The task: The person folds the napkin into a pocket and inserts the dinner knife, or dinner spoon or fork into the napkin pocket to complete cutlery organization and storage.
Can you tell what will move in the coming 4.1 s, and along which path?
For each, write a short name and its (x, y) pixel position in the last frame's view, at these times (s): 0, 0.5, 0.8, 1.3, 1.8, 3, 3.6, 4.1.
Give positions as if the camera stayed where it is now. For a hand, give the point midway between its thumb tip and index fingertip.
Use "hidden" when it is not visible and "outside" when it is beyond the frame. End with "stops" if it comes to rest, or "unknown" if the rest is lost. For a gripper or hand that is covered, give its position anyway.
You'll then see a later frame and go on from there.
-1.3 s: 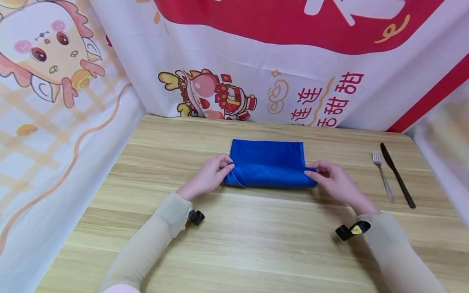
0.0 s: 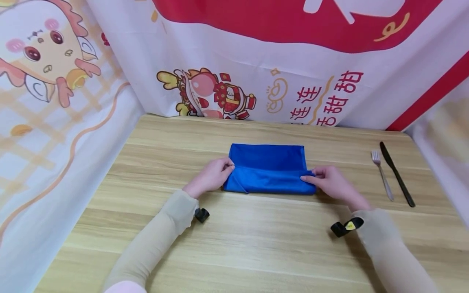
left hand: (231, 168) (233, 168) (243, 190) (242, 190) (240, 156) (238, 146) (239, 148) (241, 142)
right hand: (303, 181) (302, 170) (295, 179) (292, 186) (295, 163) (289, 151) stops

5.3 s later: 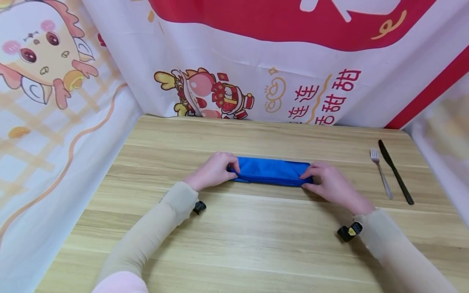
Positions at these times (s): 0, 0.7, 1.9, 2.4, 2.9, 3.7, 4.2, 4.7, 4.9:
left hand: (235, 174) (237, 174) (235, 161) (235, 170) (236, 171) (233, 171) (232, 173) stops
right hand: (297, 183) (285, 174) (245, 168) (250, 160) (252, 158) (247, 171) (242, 170) stops

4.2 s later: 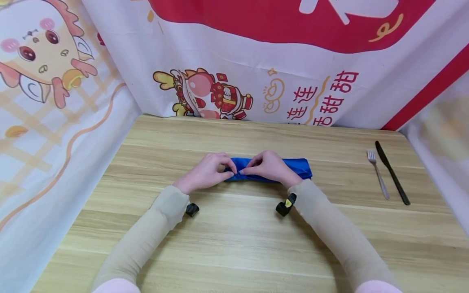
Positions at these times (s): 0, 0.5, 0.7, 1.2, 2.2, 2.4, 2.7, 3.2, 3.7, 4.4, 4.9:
left hand: (231, 174) (233, 177) (232, 175) (231, 175) (237, 175) (234, 175) (236, 177) (235, 178) (233, 179) (235, 166) (231, 163)
right hand: (240, 170) (241, 170) (241, 170) (240, 169) (289, 181) (291, 182) (292, 182) (296, 180) (300, 185) (306, 172) (295, 189)

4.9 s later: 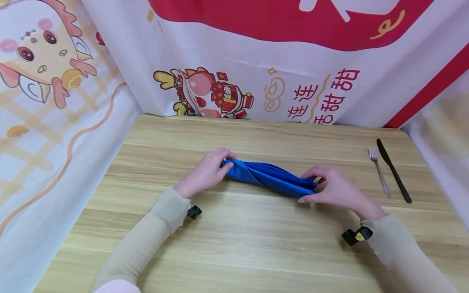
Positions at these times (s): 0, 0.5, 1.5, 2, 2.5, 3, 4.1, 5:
left hand: (232, 162) (233, 166) (242, 188) (247, 201) (263, 222) (263, 217) (276, 211) unknown
right hand: (297, 188) (301, 172) (284, 182) (284, 174) (273, 158) (277, 168) (293, 156) (369, 155)

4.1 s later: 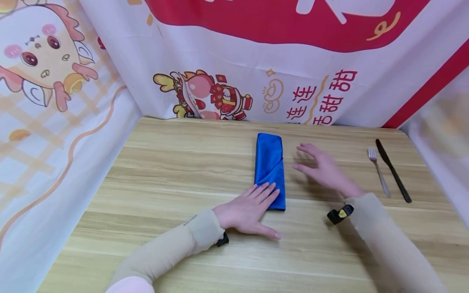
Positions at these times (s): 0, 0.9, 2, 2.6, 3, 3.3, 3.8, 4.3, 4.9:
silver fork: (379, 171) (379, 171) (373, 172) (372, 171) (365, 164) (353, 157) (324, 151) (291, 152) (286, 155)
right hand: (292, 156) (368, 155) (366, 168) (366, 168) (354, 158) (344, 152) (319, 146) (287, 152) (284, 148)

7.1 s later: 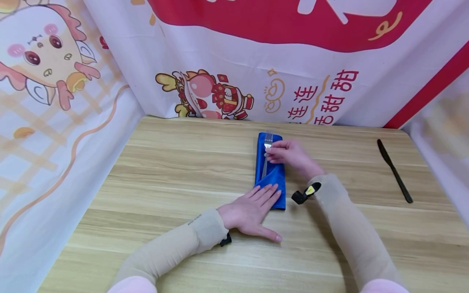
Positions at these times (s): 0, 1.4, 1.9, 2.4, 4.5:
silver fork: (267, 157) (264, 168) stops
right hand: (264, 149) (261, 160) (263, 162) (286, 128) (396, 181)

